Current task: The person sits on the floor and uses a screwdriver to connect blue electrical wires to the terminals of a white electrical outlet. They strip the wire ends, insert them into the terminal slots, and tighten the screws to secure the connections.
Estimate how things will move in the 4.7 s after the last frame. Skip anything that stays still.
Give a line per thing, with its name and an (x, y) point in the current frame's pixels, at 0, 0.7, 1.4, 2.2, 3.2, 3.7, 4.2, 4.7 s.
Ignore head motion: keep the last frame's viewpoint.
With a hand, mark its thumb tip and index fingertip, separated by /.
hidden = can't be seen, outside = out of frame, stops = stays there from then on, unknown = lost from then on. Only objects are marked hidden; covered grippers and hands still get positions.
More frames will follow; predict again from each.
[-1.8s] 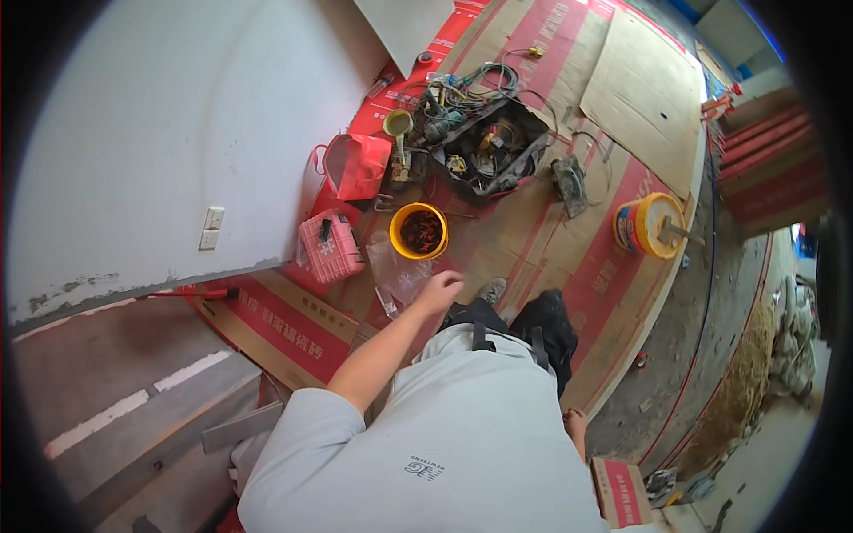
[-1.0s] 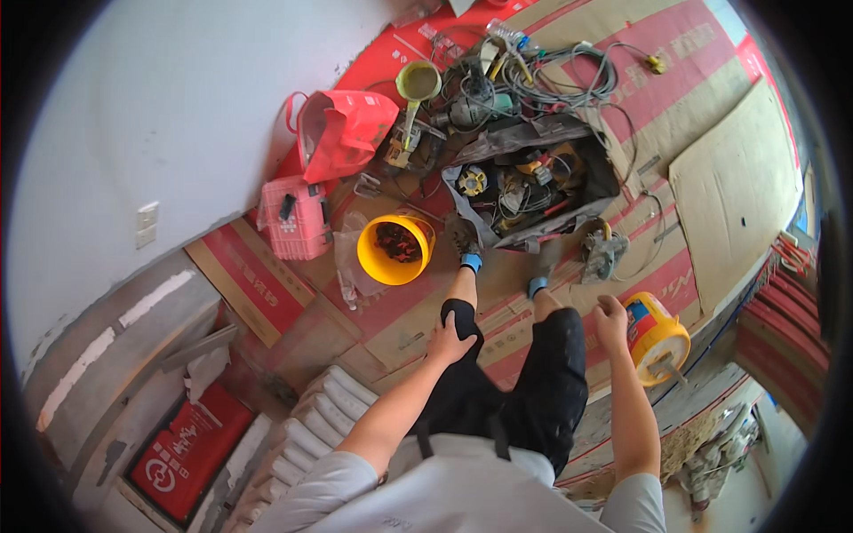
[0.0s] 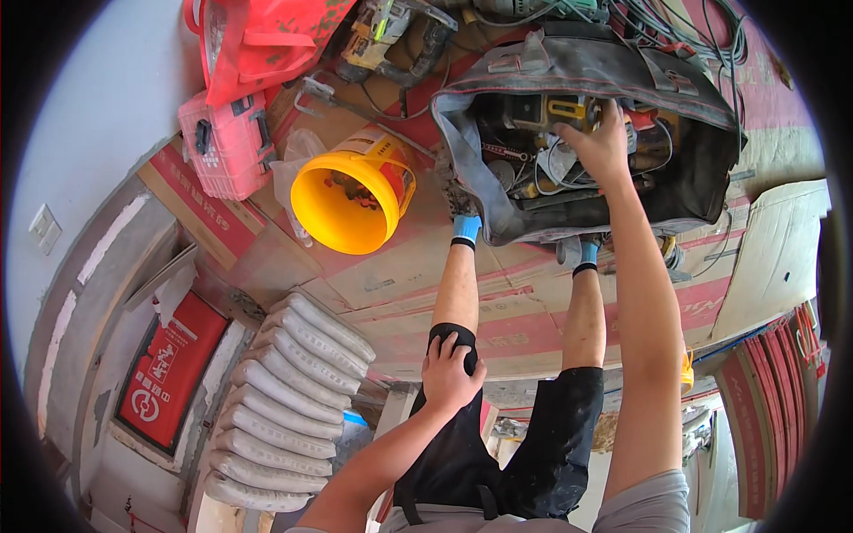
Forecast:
yellow and black laser level: (553, 112) (621, 322) (552, 265) stops
left hand: (479, 362)/(467, 351) (472, 362)/(463, 350) (465, 362)/(457, 350) (466, 360)/(457, 348) (459, 357)/(449, 346) (475, 353)/(463, 342) (484, 359)/(473, 349) (481, 356)/(469, 347)
right hand: (560, 128)/(590, 95) (622, 369)/(671, 323) (535, 259)/(571, 269) (630, 134)/(641, 139) (414, 181)/(421, 183) (580, 283)/(588, 265) (557, 138)/(581, 117) (548, 148)/(554, 130)

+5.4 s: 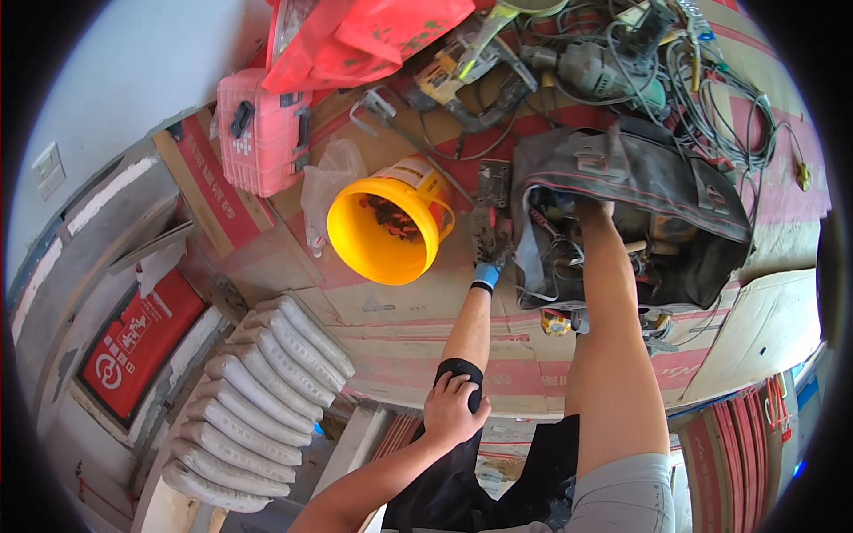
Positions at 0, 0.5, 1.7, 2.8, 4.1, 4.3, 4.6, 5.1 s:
long screwdriver with gray and yellow handle: hidden hidden hidden (326, 449) (262, 403) (258, 393) (253, 382) (250, 345)
left hand: (483, 399)/(474, 388) (499, 400)/(486, 388) (394, 440)/(401, 428) (413, 461)/(418, 458) (281, 418)/(282, 415) (268, 407)/(270, 404) (263, 389)/(264, 385) (271, 327)/(261, 320)
right hand: (576, 181)/(576, 156) (580, 193)/(581, 169) (360, 434)/(373, 426) (327, 448)/(327, 443) (270, 404)/(271, 403) (265, 394)/(266, 392) (258, 382)/(260, 381) (257, 347)/(257, 347)

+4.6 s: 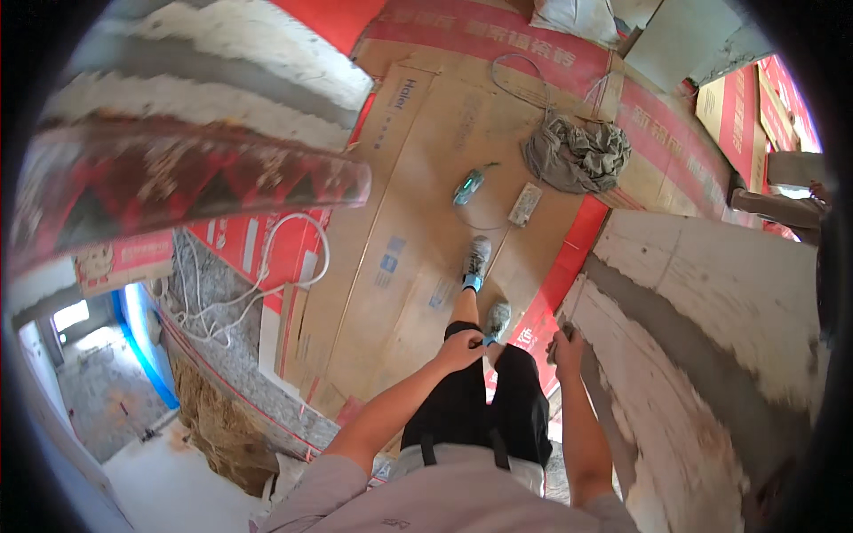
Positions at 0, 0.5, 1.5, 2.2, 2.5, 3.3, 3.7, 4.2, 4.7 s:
long screwdriver with gray and yellow handle: (569, 324) (558, 238) hidden (531, 215) (531, 215) (523, 227) stops
white power strip with blue wires: (525, 204) (525, 204) (529, 222) (520, 224) (492, 233) (493, 235) (491, 233) (489, 238) (496, 261)
white charger with gray cable: (518, 219) (518, 219) (503, 227) (469, 227) stops
left hand: (483, 348)/(479, 337) (524, 237)/(514, 209) (514, 229)/(514, 233) (488, 221)/(491, 227) (499, 224)/(496, 215) (483, 218)/(496, 219) (490, 219)/(493, 214) (493, 225)/(493, 215) (494, 232)/(503, 237)
right hand: (558, 331)/(560, 331) (549, 252)/(551, 252) (519, 225)/(519, 222) (514, 236)/(520, 223) (504, 237)/(513, 225) (537, 239)/(535, 228) (538, 238)/(536, 229) (540, 239)/(538, 230) (532, 235)/(531, 236)

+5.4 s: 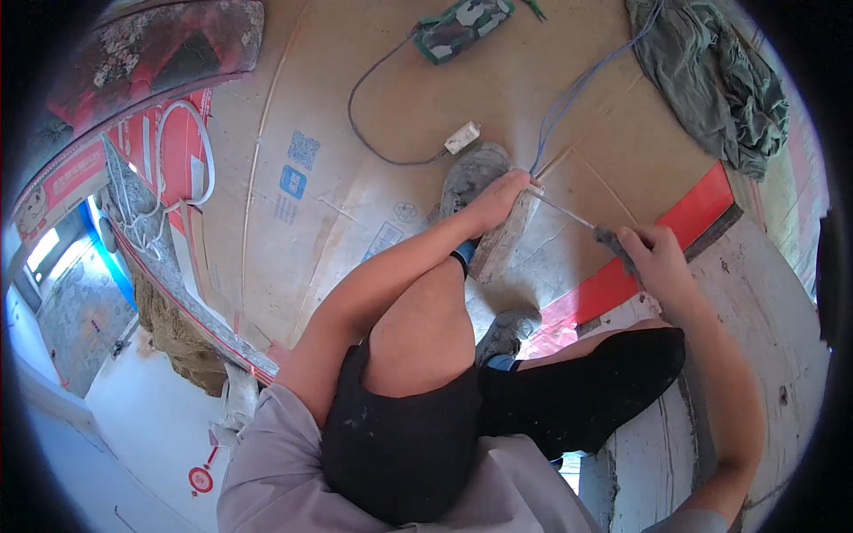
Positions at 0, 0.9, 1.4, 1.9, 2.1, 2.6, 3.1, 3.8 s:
long screwdriver with gray and yellow handle: (594, 229) (597, 205) (601, 202) (602, 204) (603, 205) (605, 203) (665, 172) (551, 121)
white power strip with blue wires: (507, 233) (507, 229) (507, 227) (506, 228) (505, 228) (506, 228) (507, 224) (533, 193)
left hand: (526, 177)/(536, 190) (515, 166)/(536, 183) (514, 162)/(535, 178) (509, 160)/(533, 179) (508, 160)/(532, 177) (508, 160)/(531, 175) (518, 172)/(532, 175) (548, 205)/(531, 153)
right hand: (624, 242)/(623, 237) (644, 220)/(654, 204) (647, 223)/(656, 204) (649, 223)/(658, 207) (646, 225)/(657, 208) (645, 226)/(658, 202) (693, 202)/(693, 192) (561, 185)/(540, 180)

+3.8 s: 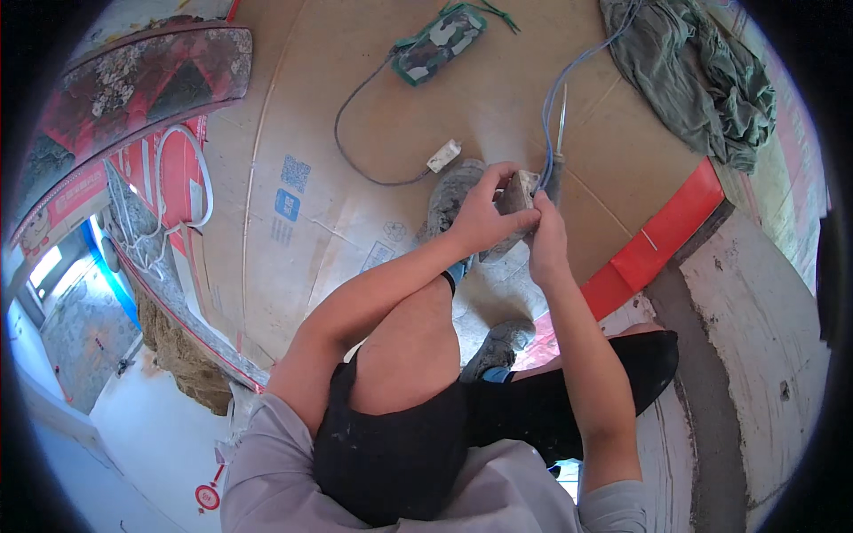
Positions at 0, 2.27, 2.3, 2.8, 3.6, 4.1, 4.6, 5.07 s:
long screwdriver with gray and yellow handle: (558, 153) (558, 153) (558, 153) (558, 153) (558, 153) (558, 153) (558, 153) (572, 170)
white power strip with blue wires: (516, 207) (510, 228) (509, 228) (525, 246) (530, 257) (514, 243) (503, 238) (507, 229)
left hand: (531, 217)/(512, 167) (520, 176)/(547, 174) (520, 178)/(547, 174) (524, 225)/(556, 196) (538, 241)/(561, 208) (524, 228)/(549, 216) (487, 189)/(537, 203) (488, 182)/(552, 187)
right hand: (544, 196)/(524, 193) (563, 215)/(561, 196) (562, 219)/(561, 201) (553, 270)/(553, 254) (559, 276)/(559, 259) (591, 191)/(599, 174) (527, 191)/(533, 192) (576, 202)/(573, 206)

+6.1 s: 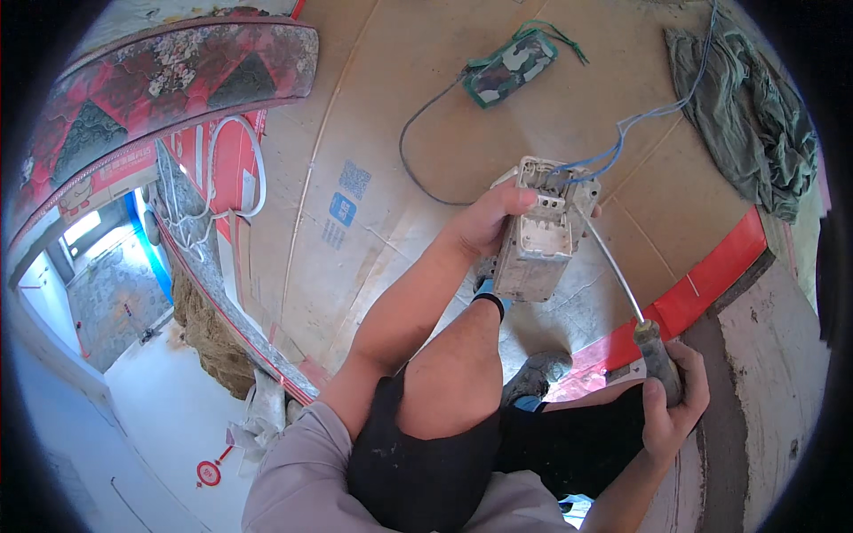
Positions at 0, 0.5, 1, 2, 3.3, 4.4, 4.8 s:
long screwdriver with gray and yellow handle: (642, 322) (638, 313) (638, 313) (658, 312) (660, 320) (651, 324) (651, 326)
white power strip with blue wires: (544, 231) (550, 223) (552, 214) (566, 221) (571, 232) (573, 234) (573, 239)
left hand: (530, 196)/(584, 183) (546, 187)/(576, 177) (535, 172)/(571, 163) (547, 188)/(571, 174) (542, 214)/(574, 175) (557, 244)/(573, 176) (557, 253)/(570, 180)
right hand: (647, 383)/(670, 350) (643, 379)/(662, 347) (663, 351)/(641, 351) (692, 366)/(704, 335) (703, 373)/(708, 337) (697, 366)/(695, 340) (697, 368)/(701, 343)

